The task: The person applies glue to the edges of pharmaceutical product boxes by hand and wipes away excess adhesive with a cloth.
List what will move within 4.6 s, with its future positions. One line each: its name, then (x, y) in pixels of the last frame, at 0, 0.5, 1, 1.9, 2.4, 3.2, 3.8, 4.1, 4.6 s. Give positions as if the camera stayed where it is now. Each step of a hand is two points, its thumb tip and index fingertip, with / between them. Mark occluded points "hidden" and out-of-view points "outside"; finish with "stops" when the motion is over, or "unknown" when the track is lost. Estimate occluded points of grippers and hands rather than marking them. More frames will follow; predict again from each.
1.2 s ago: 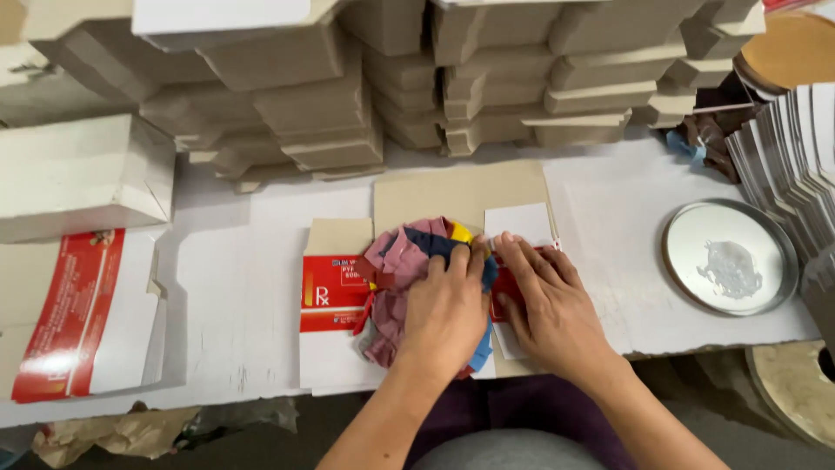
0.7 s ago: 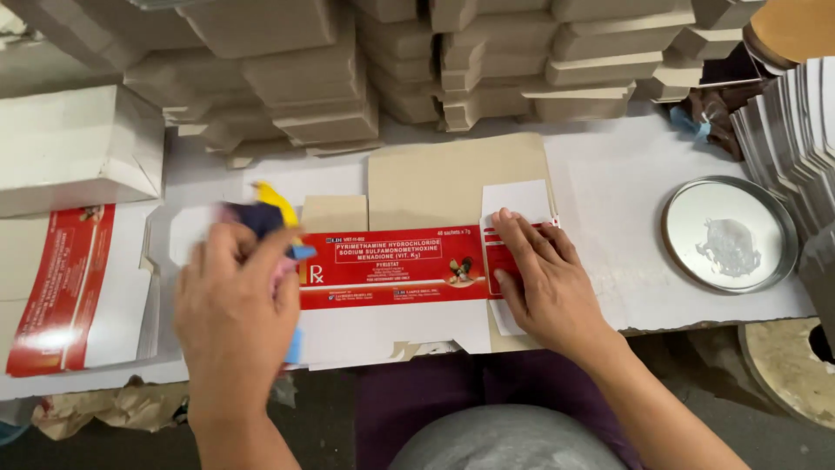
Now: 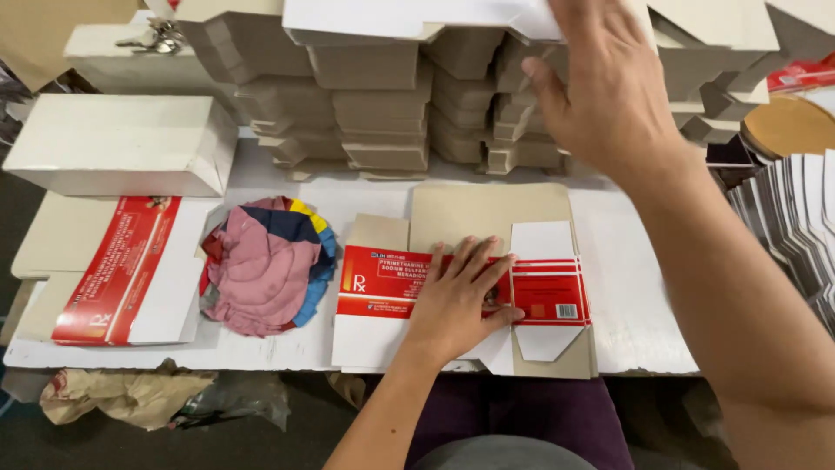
flat red and white medicine carton: (483, 16) (496, 233) (485, 271) (484, 272) (486, 275) (477, 276) (488, 275) stops
left hand: (523, 318)/(507, 255) (484, 290)/(471, 239) (328, 233)/(327, 203) (431, 270)/(411, 250) (426, 284)/(408, 253) (517, 269)/(502, 249) (526, 267)/(516, 245) (521, 268)/(509, 245) (519, 268)/(508, 247)
right hand: (538, 66)/outside (539, 344)/(517, 315) (502, 310)/(531, 234) (498, 346)/(532, 236) (496, 349)/(526, 239) (711, 329)/(750, 297) (674, 304)/(688, 277) (557, 281)/(539, 258) (563, 314)/(536, 289)

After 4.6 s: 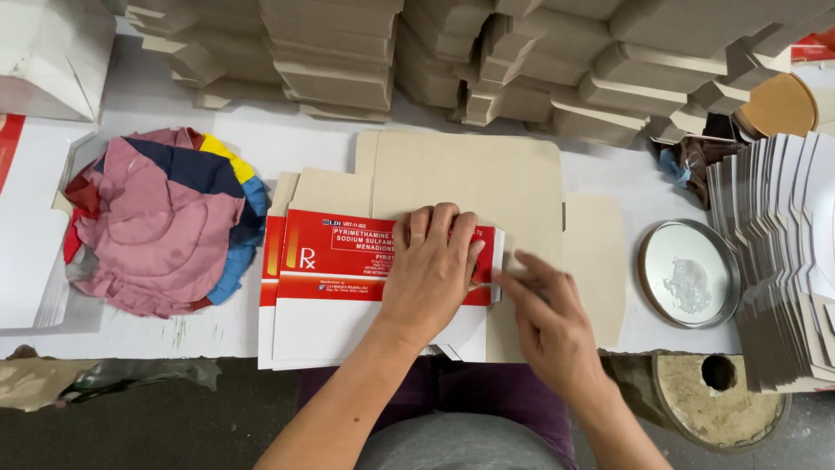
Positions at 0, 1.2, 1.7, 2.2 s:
right hand: (524, 299)/(498, 271) (610, 299)/(624, 259) (610, 293)/(645, 255) (659, 308)/(688, 284)

